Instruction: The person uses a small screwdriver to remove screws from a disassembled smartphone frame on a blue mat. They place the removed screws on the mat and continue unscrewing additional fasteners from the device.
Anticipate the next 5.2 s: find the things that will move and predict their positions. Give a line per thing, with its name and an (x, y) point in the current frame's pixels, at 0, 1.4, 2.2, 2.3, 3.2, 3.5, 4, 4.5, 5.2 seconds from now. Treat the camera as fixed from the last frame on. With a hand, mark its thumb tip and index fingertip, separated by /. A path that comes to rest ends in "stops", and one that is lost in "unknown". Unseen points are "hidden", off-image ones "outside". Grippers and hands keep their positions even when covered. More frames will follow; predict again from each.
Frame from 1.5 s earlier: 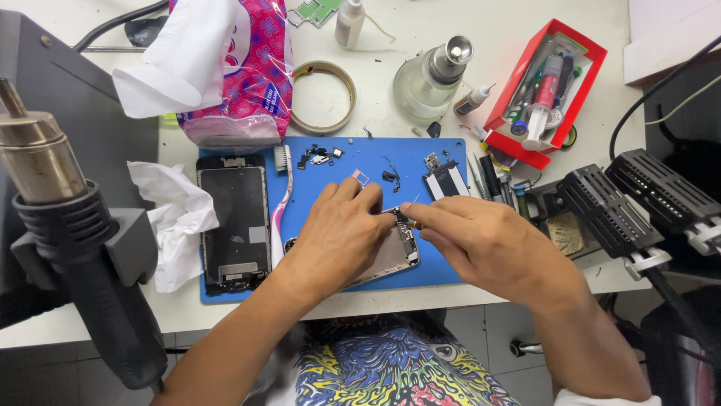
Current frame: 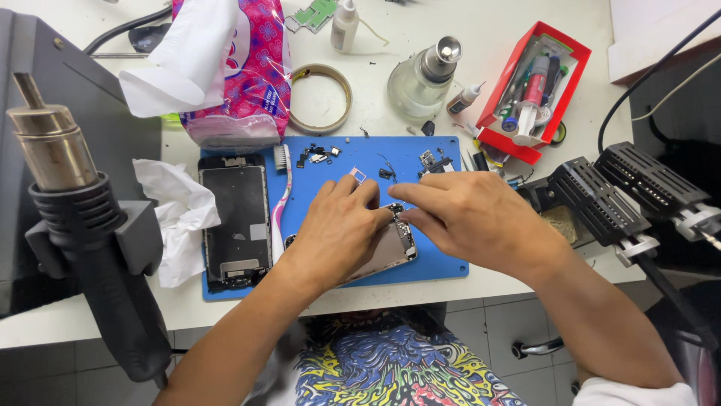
gold precision screwdriver: (403, 217) (427, 212) (419, 215) (416, 216) (470, 199) stops
left hand: (386, 221)/(377, 228) (387, 220)/(375, 227) (389, 220)/(375, 227) (386, 220)/(373, 229) (403, 226)/(397, 215) (402, 212)/(403, 213) (410, 203)/(413, 209) (405, 205)/(416, 206) (406, 209)/(413, 205)
right hand: (404, 213)/(395, 198) (417, 219)/(405, 184) (414, 219)/(399, 192) (412, 221)/(398, 196) (458, 206)/(463, 163) (458, 206)/(458, 166) (459, 210)/(459, 170) (461, 211)/(468, 170) (459, 207)/(468, 165)

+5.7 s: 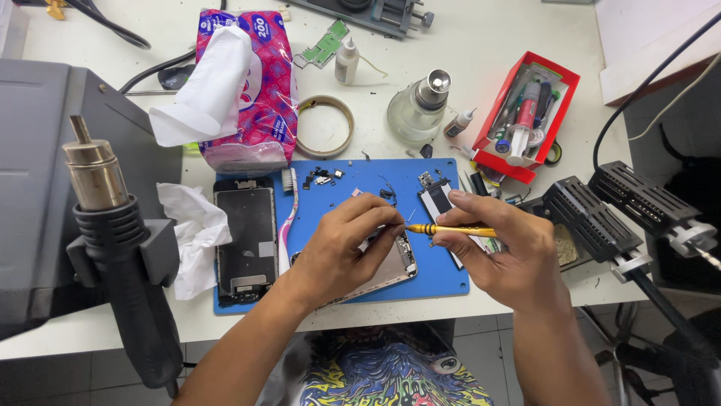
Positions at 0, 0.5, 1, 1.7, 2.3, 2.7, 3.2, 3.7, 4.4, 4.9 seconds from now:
gold precision screwdriver: (451, 230) (449, 233) (467, 226) (459, 223) (458, 226) (459, 225) (461, 225) (456, 223) (457, 234) (431, 236)
tiny metal bracket with screw: (400, 226) (396, 225) (390, 216) (389, 214) (391, 214) (391, 217) (389, 215) (386, 210) (413, 236) (400, 239)
left hand: (396, 225)/(404, 225) (391, 218)/(396, 228) (378, 206)/(387, 219) (379, 207)/(390, 214) (379, 204)/(394, 213) (384, 209)/(387, 222) (383, 208)/(386, 221) (378, 204)/(384, 218) (390, 230)/(385, 222) (385, 234)/(377, 231)
right hand: (441, 235)/(447, 197) (440, 239)/(449, 199) (460, 231)/(484, 198) (451, 227)/(473, 196) (450, 231)/(475, 201) (455, 229)/(478, 197) (458, 229)/(482, 196) (447, 230)/(473, 198) (449, 243)/(449, 198) (426, 244)/(408, 204)

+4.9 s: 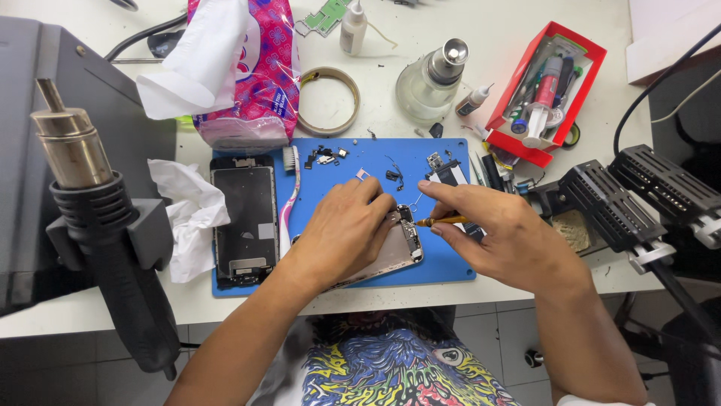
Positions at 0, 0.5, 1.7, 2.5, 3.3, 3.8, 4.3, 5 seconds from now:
gold precision screwdriver: (444, 221) (438, 220) (395, 216) (395, 215) (417, 221) (458, 188) (462, 172) (458, 167)
tiny metal bracket with screw: (410, 223) (406, 223) hidden hidden hidden (403, 187) (407, 195) (412, 196)
left hand: (392, 217)/(384, 215) (392, 220)/(382, 215) (387, 220)/(386, 210) (389, 217)/(379, 215) (392, 221)/(384, 214) (394, 195)/(404, 186) (403, 196)/(405, 200) (406, 198)/(408, 196)
right hand: (438, 229)/(421, 187) (433, 229)/(419, 184) (415, 222)/(398, 205) (411, 220)/(389, 188) (421, 230)/(402, 183) (452, 194)/(455, 182) (454, 177)/(481, 130) (447, 172)/(486, 122)

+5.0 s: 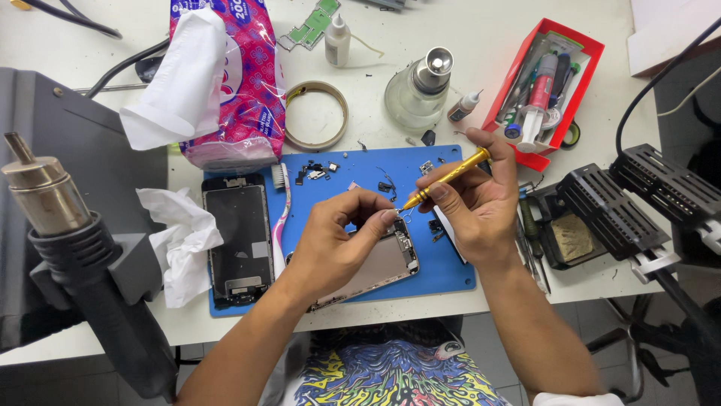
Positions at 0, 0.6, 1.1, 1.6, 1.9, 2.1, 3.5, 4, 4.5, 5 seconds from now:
gold precision screwdriver: (445, 179) (448, 185) (447, 184) (442, 183) (433, 184) (434, 185) (431, 186) (428, 185) (429, 185) (446, 182)
right hand: (434, 185)/(472, 132) (439, 191)/(477, 139) (440, 189)/(473, 140) (443, 182)/(465, 142) (436, 181)/(450, 145) (435, 181)/(450, 147) (432, 182)/(442, 146) (432, 177)/(434, 149) (433, 182)/(442, 149) (444, 187)/(471, 134)

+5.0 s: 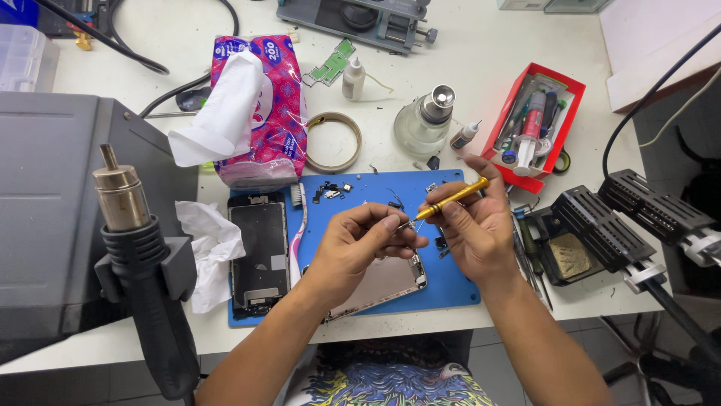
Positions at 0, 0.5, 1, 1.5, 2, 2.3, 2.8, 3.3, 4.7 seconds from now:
gold precision screwdriver: (451, 200) (459, 207) (457, 210) (457, 209) (457, 208) (457, 208) (456, 209) (460, 217) (475, 218)
left hand: (396, 220)/(408, 221) (392, 215)/(403, 215) (395, 217)/(402, 209) (401, 223)/(402, 211) (400, 225)/(408, 225) (400, 226)/(400, 223) (402, 223)/(401, 219) (403, 222)/(404, 224) (389, 218)/(384, 208)
right hand: (449, 204)/(472, 158) (450, 212)/(498, 167) (444, 214)/(494, 173) (443, 212)/(491, 172) (445, 211)/(487, 169) (445, 210)/(487, 169) (445, 211)/(487, 169) (447, 220)/(498, 185) (458, 221)/(528, 186)

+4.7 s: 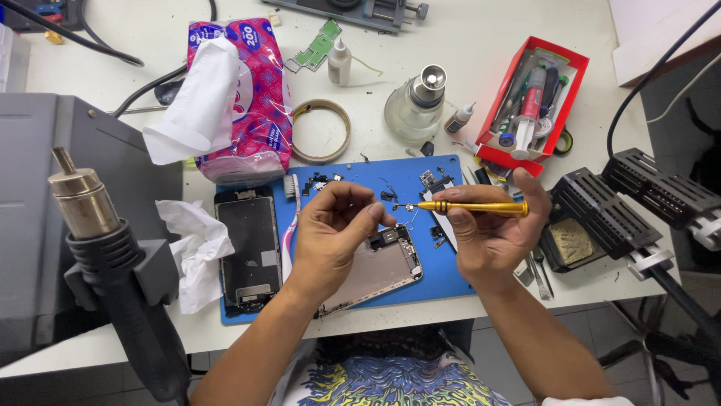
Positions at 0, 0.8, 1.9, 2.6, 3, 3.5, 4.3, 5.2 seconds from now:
gold precision screwdriver: (471, 208) (458, 215) (456, 222) (457, 223) (459, 223) (460, 216) stops
tiny metal bracket with screw: (409, 208) (399, 223) stops
left hand: (382, 210)/(376, 199) (388, 211)/(379, 175) (388, 214)/(389, 187) (398, 222)/(400, 205) (396, 225)/(400, 209) (398, 224)/(402, 213) (395, 224)/(396, 224) (396, 223)/(399, 220)
right hand: (454, 211)/(527, 172) (440, 219)/(508, 173) (437, 227)/(511, 188) (440, 229)/(516, 194) (441, 228)/(517, 191) (440, 221)/(512, 177) (438, 223)/(506, 180) (440, 220)/(500, 172)

